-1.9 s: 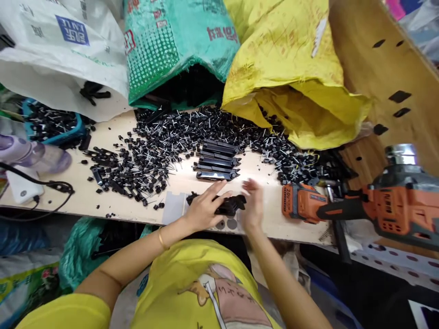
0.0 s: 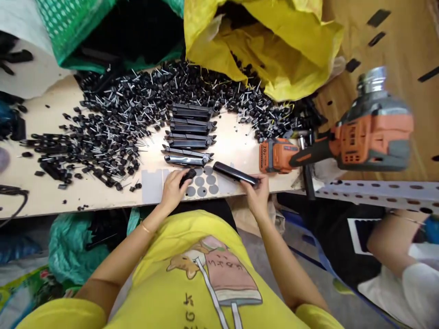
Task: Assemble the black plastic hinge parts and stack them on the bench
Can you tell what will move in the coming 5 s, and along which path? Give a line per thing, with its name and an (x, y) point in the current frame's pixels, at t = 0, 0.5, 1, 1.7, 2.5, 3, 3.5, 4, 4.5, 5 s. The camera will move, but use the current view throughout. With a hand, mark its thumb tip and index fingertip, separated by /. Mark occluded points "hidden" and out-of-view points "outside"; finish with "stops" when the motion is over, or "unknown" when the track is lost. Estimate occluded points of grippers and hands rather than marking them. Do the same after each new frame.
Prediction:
long black plastic hinge channel: (235, 174) (224, 173) (215, 175) (240, 168) (245, 154) (243, 155) (240, 161) (235, 158) stops
short black plastic ball-end arm: (187, 176) (197, 180) (198, 176) (229, 164) (236, 152) (234, 151) (229, 147) (226, 151) (227, 151) (230, 156)
left hand: (189, 180)/(189, 171) (198, 180)/(200, 174) (199, 179)/(201, 171) (230, 168)/(229, 162) (236, 155)/(233, 149) (234, 154)/(231, 148) (232, 151)/(230, 145) (227, 154)/(227, 147) (226, 155)/(226, 148) (227, 160)/(228, 154)
right hand: (243, 179)/(253, 177) (226, 181)/(223, 172) (218, 182)/(214, 169) (240, 174)/(237, 160) (244, 160)/(242, 146) (242, 162)/(241, 147) (238, 167)/(236, 154) (235, 163)/(234, 149) stops

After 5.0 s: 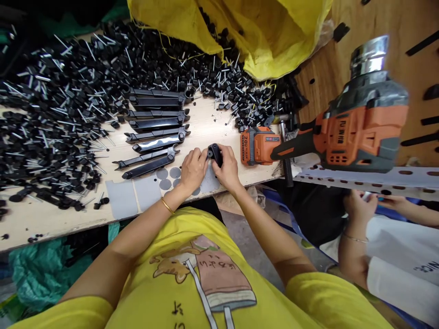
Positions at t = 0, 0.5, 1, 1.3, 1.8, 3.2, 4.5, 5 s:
long black plastic hinge channel: (217, 154) (216, 155) (216, 155) (217, 155) (217, 154) (218, 143) hidden (192, 171)
short black plastic ball-end arm: (209, 154) (208, 153) (207, 151) (209, 152) (209, 149) (211, 139) hidden hidden
left hand: (205, 159)/(206, 151) (204, 158)/(206, 151) (203, 154)/(204, 148) (205, 155)/(207, 149) (209, 150)/(213, 142) (211, 143)/(215, 132) unknown
right hand: (214, 161)/(213, 147) (214, 161)/(213, 148) (214, 160)/(213, 147) (214, 161)/(214, 147) (216, 160)/(216, 145) (219, 148)/(217, 131) unknown

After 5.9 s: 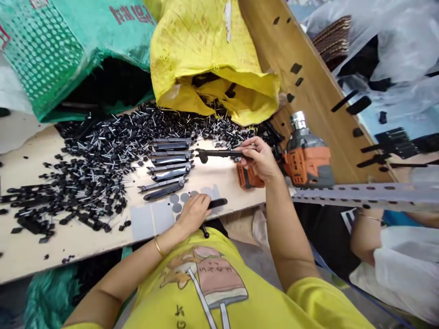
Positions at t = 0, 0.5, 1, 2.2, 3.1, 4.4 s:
long black plastic hinge channel: (211, 205) (187, 196) (191, 208) (191, 221) (189, 224) (187, 226)
short black plastic ball-end arm: (204, 228) (202, 235) (201, 242) (203, 252) (208, 256) (204, 260)
forked black plastic hinge arm: (223, 154) (222, 186) (207, 185) (203, 192) (209, 195) (204, 199)
left hand: (207, 207)/(208, 205) (186, 203)/(186, 190) (199, 212)/(197, 214) (201, 227)/(198, 227) (198, 230)/(196, 232) (202, 236)/(195, 239)
right hand: (244, 154)/(246, 147) (222, 177)/(226, 177) (203, 198)/(200, 202) (197, 200)/(191, 213) (200, 202)/(190, 215) (196, 205)/(188, 215)

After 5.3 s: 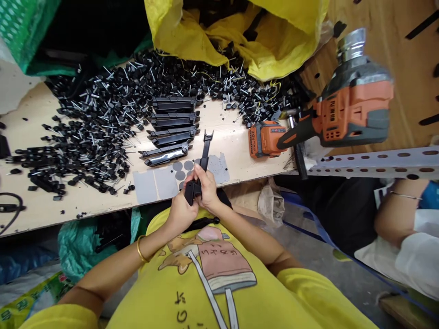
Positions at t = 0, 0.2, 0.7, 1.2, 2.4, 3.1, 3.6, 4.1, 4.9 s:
long black plastic hinge channel: (190, 192) (191, 191) (181, 175) (178, 177) (178, 171) (176, 172) (175, 171) (179, 170) (179, 170)
short black plastic ball-end arm: (205, 221) (204, 222) hidden hidden (171, 189) (170, 186) stops
forked black plastic hinge arm: (204, 158) (204, 159) (214, 165) (211, 162) (212, 165) (209, 167) (213, 164) (217, 162) (219, 164)
left hand: (196, 200)/(195, 198) (196, 200)/(197, 196) (185, 181)/(186, 175) (188, 177)/(189, 166) (187, 175)/(190, 163) (124, 197)/(127, 189) (148, 184)/(152, 177) (158, 179)/(166, 175) (159, 177)/(161, 172)
right hand: (196, 163)/(196, 178) (197, 163)/(199, 178) (205, 171)/(205, 179) (194, 176)/(190, 166) (194, 175)/(192, 165) (215, 137)/(214, 133) (198, 163)/(197, 161) (197, 168)/(191, 163) (202, 175)/(192, 164)

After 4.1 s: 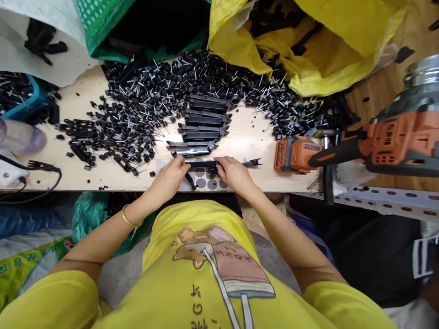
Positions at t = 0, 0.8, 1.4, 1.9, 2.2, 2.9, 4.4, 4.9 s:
orange cordless impact driver: (370, 146) (370, 146) (370, 146) (370, 146) (370, 146) (370, 146) (370, 146) (349, 146)
long black plastic hinge channel: (201, 164) (200, 165) (195, 170) (196, 171) (197, 171) (197, 172) (223, 199) (192, 166)
forked black plastic hinge arm: (239, 165) (240, 168) (238, 171) (236, 176) (237, 177) (236, 178) hidden hidden
left hand: (182, 167)/(188, 166) (182, 166)/(185, 162) (184, 174)/(177, 154) (192, 183)/(179, 166) (193, 184)/(180, 166) (184, 184)/(184, 166) (238, 222)/(241, 189) (211, 179)/(210, 155)
right hand: (218, 167)/(214, 160) (220, 174)/(214, 162) (194, 174)/(180, 164) (197, 171)/(180, 161) (196, 173)/(181, 163) (195, 175)/(180, 164) (222, 173)/(201, 153) (310, 163)/(327, 152)

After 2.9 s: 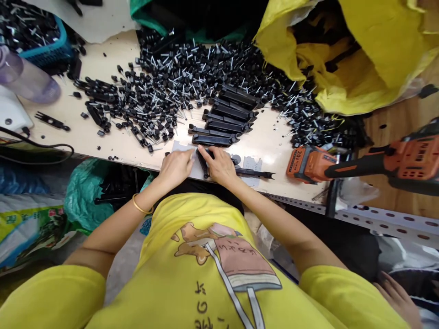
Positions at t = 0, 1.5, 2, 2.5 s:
orange cordless impact driver: (377, 164) (377, 164) (369, 160) (338, 126)
long black plastic hinge channel: (214, 159) (263, 177) (212, 151) (214, 142)
left hand: (200, 168)/(202, 150) (273, 203)/(289, 167) (226, 169)/(231, 144) (251, 115)/(240, 92)
right hand: (211, 162)/(199, 148) (257, 156)/(236, 133) (329, 169)/(346, 162) (298, 121)/(299, 115)

